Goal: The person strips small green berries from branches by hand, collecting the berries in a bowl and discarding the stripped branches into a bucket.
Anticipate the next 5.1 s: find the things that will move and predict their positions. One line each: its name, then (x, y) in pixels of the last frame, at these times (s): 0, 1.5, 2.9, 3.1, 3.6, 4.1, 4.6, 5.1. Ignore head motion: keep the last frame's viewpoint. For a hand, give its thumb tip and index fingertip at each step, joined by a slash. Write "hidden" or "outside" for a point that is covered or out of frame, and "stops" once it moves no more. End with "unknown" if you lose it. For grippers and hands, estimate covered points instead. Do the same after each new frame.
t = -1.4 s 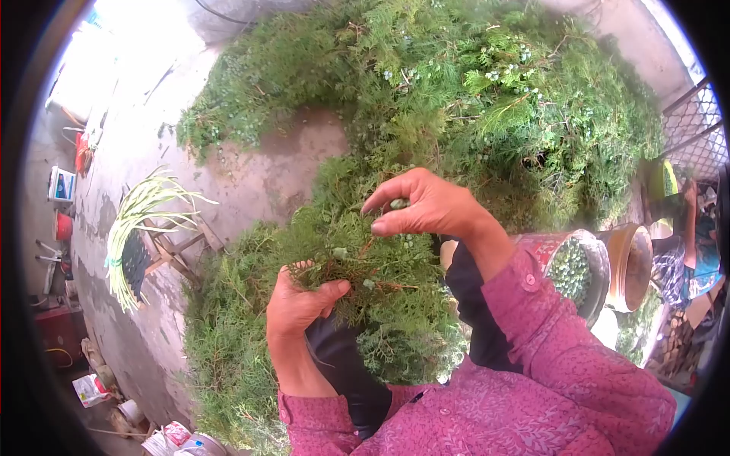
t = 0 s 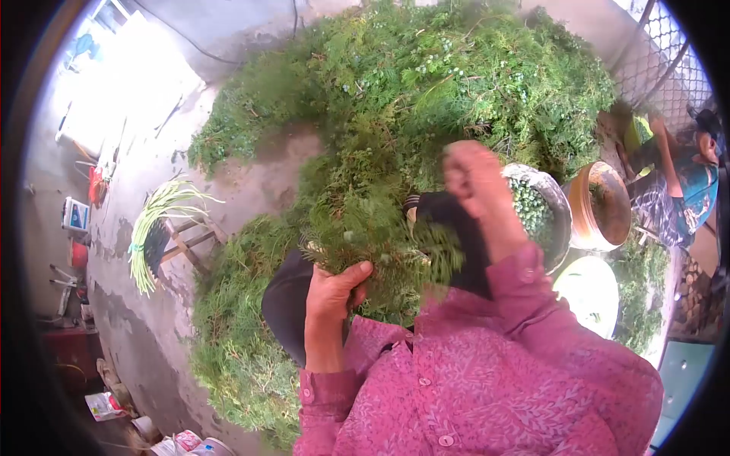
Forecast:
green cypress branch: (371, 245) (357, 293) (404, 296) (406, 297) (311, 265) (170, 364) hidden hidden
left hand: (370, 262)/(360, 248) (379, 300)/(382, 292) (390, 316)/(395, 306) (392, 315)/(400, 303) (294, 289)/(303, 282) (194, 365)/(175, 365) (280, 253)/(257, 237) (274, 197)/(261, 189)
right hand: (452, 151)/(455, 152) (387, 308)/(384, 285) (416, 327)/(424, 302) (427, 332)/(428, 314) (541, 200)/(547, 189) (511, 223)/(514, 207) (392, 201)/(394, 186) (332, 237)/(338, 237)

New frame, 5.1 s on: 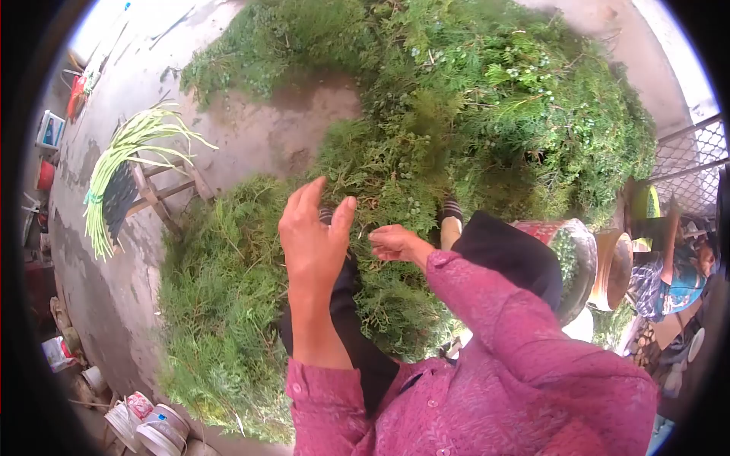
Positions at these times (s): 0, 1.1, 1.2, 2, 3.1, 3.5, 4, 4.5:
green cypress branch: hidden (443, 224) (480, 237) (434, 395) (462, 416) (478, 417) (459, 427) (447, 447)
handful of small green berries: hidden hidden hidden (556, 347) hidden hidden (500, 416) (569, 391)
left hand: (345, 201)/(318, 179) (393, 272)/(367, 244) (452, 309)/(416, 263) (458, 400)/(458, 378) (478, 426)/(471, 407) (477, 442)/(465, 425) (446, 448)/(464, 429) outside/(436, 455)
right hand: (369, 241)/(371, 238) (439, 280)/(435, 280) (453, 322)/(451, 315) (553, 364)/(556, 336) (545, 415)/(557, 399) (558, 359)/(565, 353) (520, 414)/(502, 396) (557, 412)/(551, 404)

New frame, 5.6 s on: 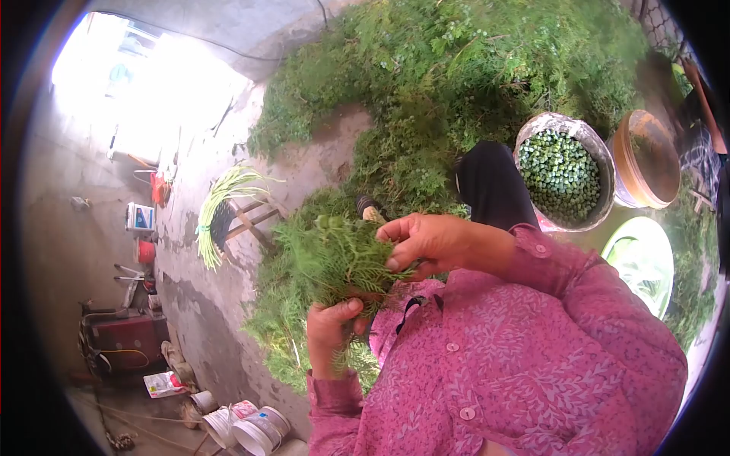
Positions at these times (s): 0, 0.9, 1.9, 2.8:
green cypress branch: (340, 260) (367, 283) (354, 273) (352, 281)
left hand: (348, 300)/(355, 285) (347, 290)/(338, 271) (350, 299)/(352, 281) (335, 298)/(327, 279)
right hand: (390, 257)/(385, 249) (466, 200)/(457, 190) (383, 257)/(381, 232) (568, 126)/(569, 122)

